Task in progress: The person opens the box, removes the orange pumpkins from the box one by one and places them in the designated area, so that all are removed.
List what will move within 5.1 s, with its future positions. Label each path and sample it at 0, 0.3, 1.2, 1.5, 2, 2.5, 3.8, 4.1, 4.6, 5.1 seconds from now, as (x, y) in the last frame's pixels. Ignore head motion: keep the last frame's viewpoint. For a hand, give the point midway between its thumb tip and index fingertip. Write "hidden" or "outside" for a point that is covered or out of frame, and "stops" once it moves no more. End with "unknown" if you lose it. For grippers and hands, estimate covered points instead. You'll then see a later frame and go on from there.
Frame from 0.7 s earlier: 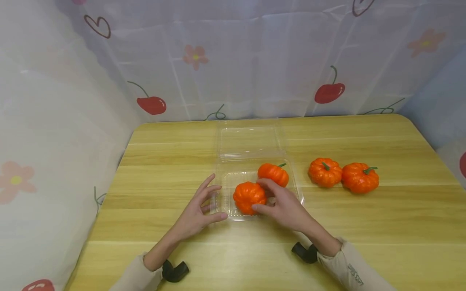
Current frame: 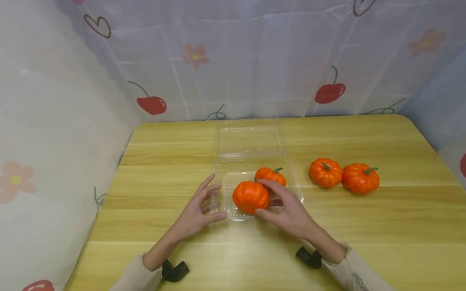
small orange pumpkin: (250, 197) (252, 195) (265, 193) (270, 193) (279, 194) (287, 198) (320, 199) (327, 202) (330, 204) (330, 204)
right hand: (257, 197) (258, 197) (270, 197) (274, 196) (285, 193) (292, 198) (321, 198) (329, 199) (332, 202) (331, 202)

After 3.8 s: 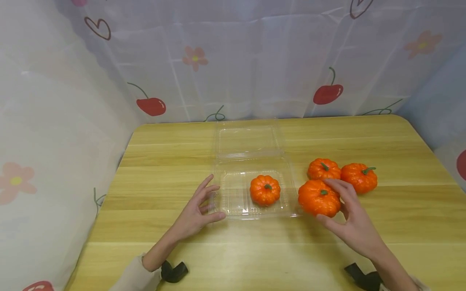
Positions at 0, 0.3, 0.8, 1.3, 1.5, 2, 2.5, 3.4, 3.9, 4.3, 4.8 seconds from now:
small orange pumpkin: (319, 199) (326, 201) (329, 203) stops
right hand: (320, 197) (327, 198) (330, 201) (330, 201) (331, 202) (332, 201) (321, 198) (263, 186) (259, 187) stops

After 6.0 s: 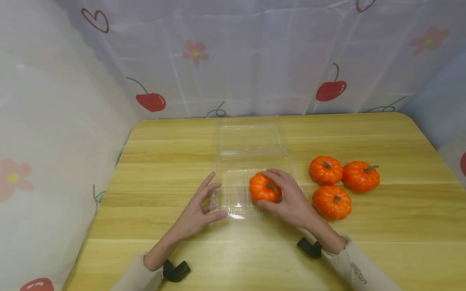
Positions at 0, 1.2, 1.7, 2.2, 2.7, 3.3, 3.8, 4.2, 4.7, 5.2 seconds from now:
small orange pumpkin: (265, 188) (278, 188) (293, 196) (313, 199) (336, 198) (360, 198) (373, 198) (376, 202) (371, 207) (370, 207)
right hand: (260, 188) (273, 188) (287, 196) (307, 199) (333, 198) (355, 196) (368, 193) (372, 199) (366, 203) (366, 204)

